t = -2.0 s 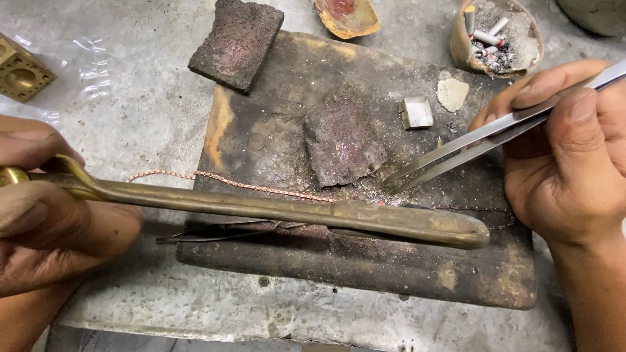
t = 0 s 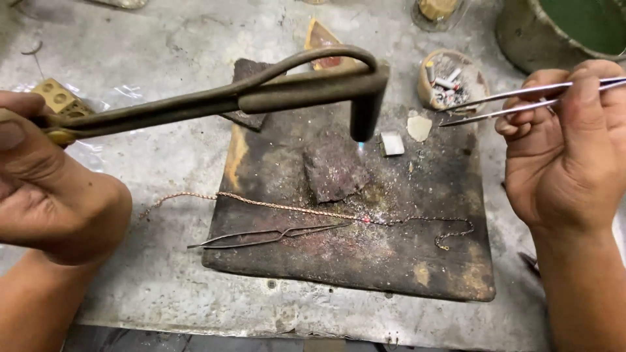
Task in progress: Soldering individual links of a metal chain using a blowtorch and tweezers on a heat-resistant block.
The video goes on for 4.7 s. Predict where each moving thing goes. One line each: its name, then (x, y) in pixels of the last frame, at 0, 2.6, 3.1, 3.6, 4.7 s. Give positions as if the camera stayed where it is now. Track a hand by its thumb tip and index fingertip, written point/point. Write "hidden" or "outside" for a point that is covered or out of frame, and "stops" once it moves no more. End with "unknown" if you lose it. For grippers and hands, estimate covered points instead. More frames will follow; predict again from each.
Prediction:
brass blowtorch: (215, 102) hidden hidden hidden (264, 176)
long silver tweezers: (533, 100) (472, 189) (461, 190) (468, 197) (463, 196)
right hand: (587, 80)/(580, 82) (491, 186)/(493, 185) (490, 185)/(489, 183) (494, 195)/(489, 187) (490, 194)/(488, 183)

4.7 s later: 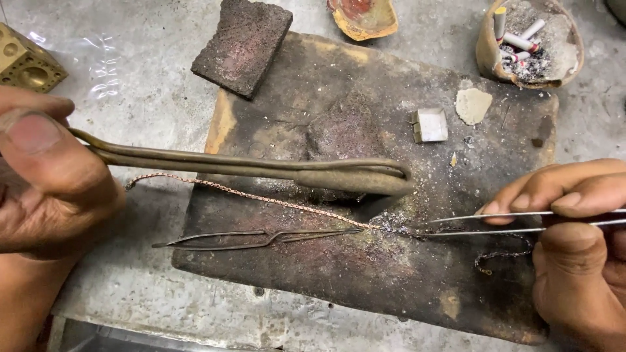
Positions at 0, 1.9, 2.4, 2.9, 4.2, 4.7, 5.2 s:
brass blowtorch: (254, 167) hidden hidden outside hidden hidden hidden
long silver tweezers: (528, 223) (505, 189) (502, 182) (497, 202) (526, 209) (536, 205) (546, 207)
dark cross-locking tweezers: (256, 239) (256, 239) (256, 239) hidden (266, 243) (285, 164) (306, 78)
right hand: (579, 230)/(572, 208) (535, 163)/(532, 157) (523, 153)/(519, 157) (537, 170)/(533, 177) (558, 218)/(565, 196) (561, 204)/(569, 191) (565, 208)/(573, 194)

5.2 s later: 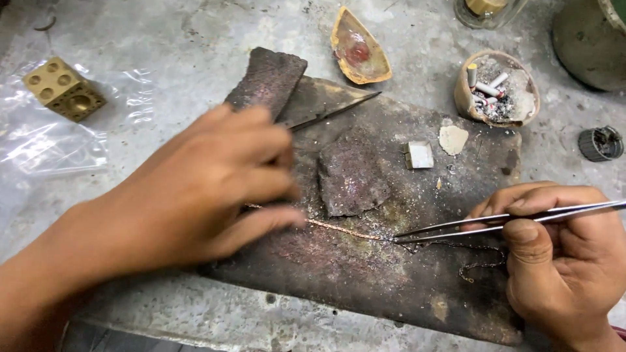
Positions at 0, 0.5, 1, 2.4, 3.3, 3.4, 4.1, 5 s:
long silver tweezers: (507, 222) (497, 241) (491, 213) (486, 233) (488, 260) (489, 260) (489, 256) (527, 234)
dark cross-locking tweezers: (318, 116) (285, 131) stops
thin copper-colored chain: (340, 229) (330, 226) (333, 226) (333, 227) (330, 230) stops
left hand: (302, 231)/(280, 203) (274, 208)/(251, 207) (274, 208)/(251, 208) (275, 208)/(244, 212) (274, 217)/(246, 221) (274, 217)/(246, 221) (277, 219)/(247, 220) (271, 193)/(226, 199)
right hand: (519, 222)/(526, 212) (533, 245)/(533, 237) (514, 201)/(515, 196) (531, 233)/(529, 225) (536, 256)/(535, 261) (541, 258)/(536, 262) (547, 274)/(533, 261) (585, 243)/(575, 228)

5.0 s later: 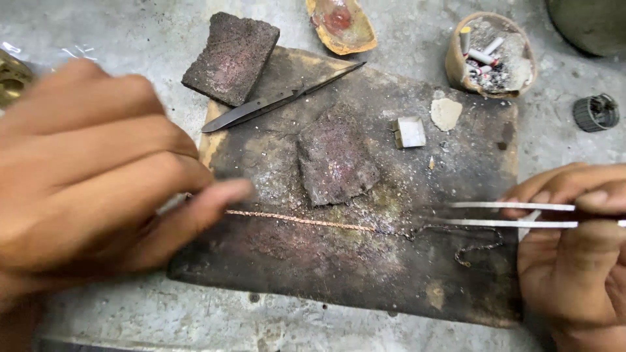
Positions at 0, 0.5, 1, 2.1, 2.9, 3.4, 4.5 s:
brass blowtorch: hidden hidden outside hidden (147, 102) (96, 70) (166, 83)
long silver tweezers: (538, 215) outside hidden outside outside hidden (466, 123)
red lighter: (553, 186) (553, 186) (553, 186) (601, 239) (446, 230) (557, 172) hidden
left hand: (244, 186)/(188, 197) outside outside outside outside unknown
right hand: (606, 223)/(592, 206) outside unknown

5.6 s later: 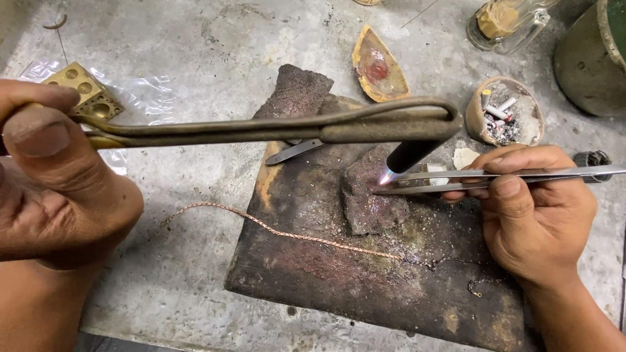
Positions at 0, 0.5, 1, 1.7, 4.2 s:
brass blowtorch: (264, 131) (267, 138) (266, 137) (267, 134) (302, 192)
long silver tweezers: (499, 180) (497, 177) (494, 179) (494, 179) (551, 174)
left hand: (30, 120)/(77, 114) (32, 132)/(67, 126) (21, 139)/(49, 148) (33, 135)/(54, 140) (102, 186)/(124, 169)
right hand: (503, 182)/(498, 169) (519, 176)/(502, 165) (516, 180)/(498, 167) (512, 180)/(496, 168) (557, 167)/(519, 173)

